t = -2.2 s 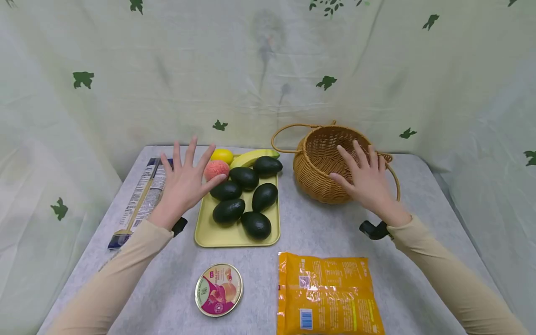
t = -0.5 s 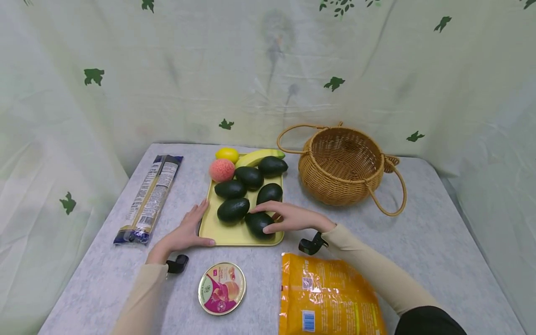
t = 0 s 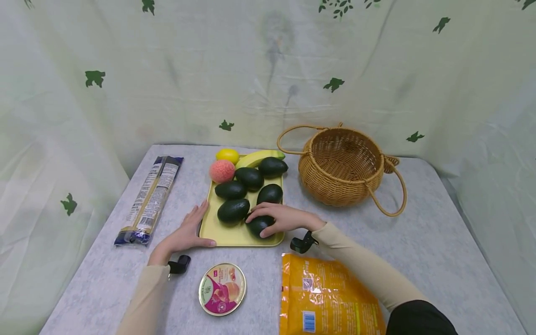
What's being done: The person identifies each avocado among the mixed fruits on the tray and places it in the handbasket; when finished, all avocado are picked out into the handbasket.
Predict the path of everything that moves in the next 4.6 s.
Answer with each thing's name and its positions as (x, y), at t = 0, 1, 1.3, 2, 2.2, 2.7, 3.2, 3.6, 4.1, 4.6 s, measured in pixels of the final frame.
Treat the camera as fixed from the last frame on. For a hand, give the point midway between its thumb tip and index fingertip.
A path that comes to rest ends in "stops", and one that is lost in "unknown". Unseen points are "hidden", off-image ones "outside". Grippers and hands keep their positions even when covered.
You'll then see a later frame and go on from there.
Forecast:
dark green avocado: (260, 225) (313, 163) (336, 151) (344, 149) (341, 152) (337, 156) (336, 162) stops
right hand: (247, 229) (311, 157) (333, 143) (334, 142) (330, 146) (326, 150) (327, 145) (328, 141) (303, 164) (276, 190)

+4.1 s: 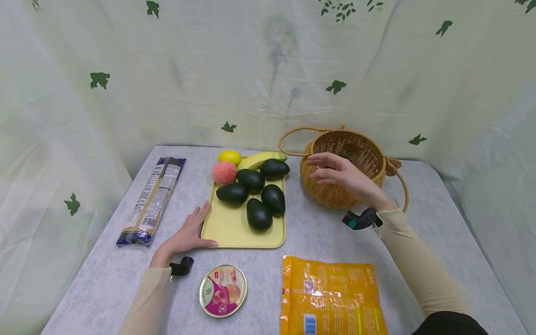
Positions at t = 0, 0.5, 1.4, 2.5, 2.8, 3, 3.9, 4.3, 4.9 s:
dark green avocado: (273, 199) (273, 199) (273, 199) (281, 189) (302, 175) (318, 166) (350, 154) (340, 157) (340, 165)
right hand: (305, 166) (277, 192) (260, 196) (273, 180) (295, 167) (312, 158) (342, 146) (328, 147) (325, 146)

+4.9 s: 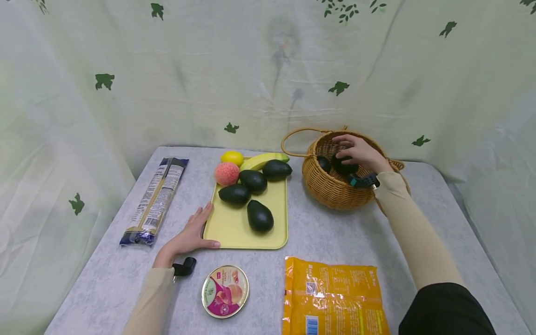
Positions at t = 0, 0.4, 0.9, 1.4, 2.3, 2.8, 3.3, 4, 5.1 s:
dark green avocado: (260, 217) (260, 217) (260, 217) (260, 217) (260, 217) (259, 218) (263, 212) (317, 156) (366, 155)
right hand: (328, 147) (332, 147) (323, 147) (286, 177) (252, 209) (245, 219) (250, 213) (309, 153) (351, 152)

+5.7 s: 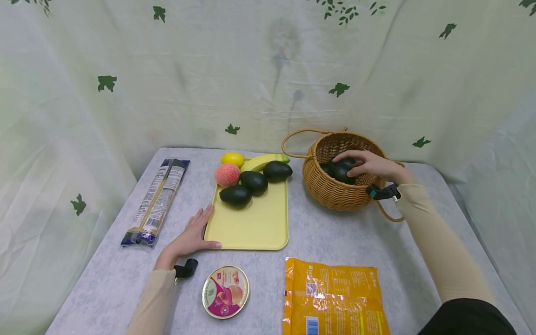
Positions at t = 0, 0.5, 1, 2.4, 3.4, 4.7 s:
dark green avocado: (235, 195) (235, 195) (235, 195) (235, 195) (246, 197) (371, 158)
right hand: (333, 166) (337, 157) (333, 151) (231, 189) (236, 196) (366, 152)

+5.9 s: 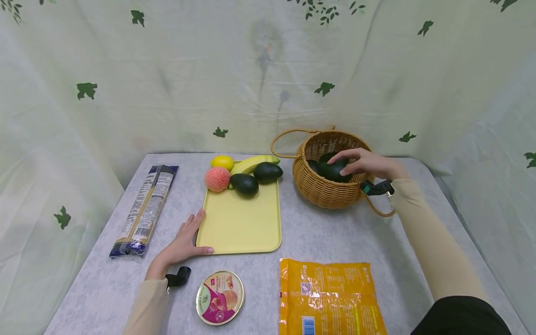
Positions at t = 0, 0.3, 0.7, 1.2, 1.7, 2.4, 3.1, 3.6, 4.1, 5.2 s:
dark green avocado: (245, 184) (245, 184) (245, 184) (245, 184) (245, 184) (244, 184) (242, 185) (248, 181) (267, 162) (349, 152)
right hand: (326, 168) (324, 165) (322, 153) (285, 156) (251, 172) (232, 182) (231, 189) (235, 181) (256, 157) (339, 144)

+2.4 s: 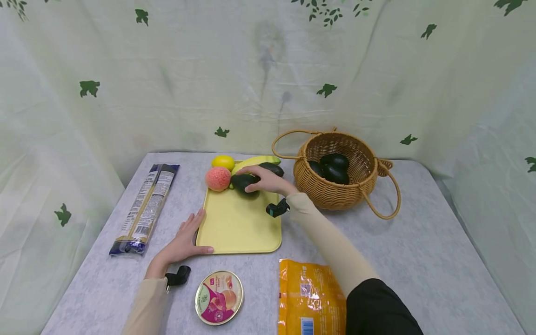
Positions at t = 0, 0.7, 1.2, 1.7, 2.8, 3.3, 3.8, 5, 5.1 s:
dark green avocado: (245, 184) (244, 185) (250, 181) (269, 162) (351, 153) (354, 169) (352, 177) stops
right hand: (233, 181) (232, 188) (236, 180) (258, 157) (341, 145) (349, 153) (336, 150) (253, 162) (250, 166)

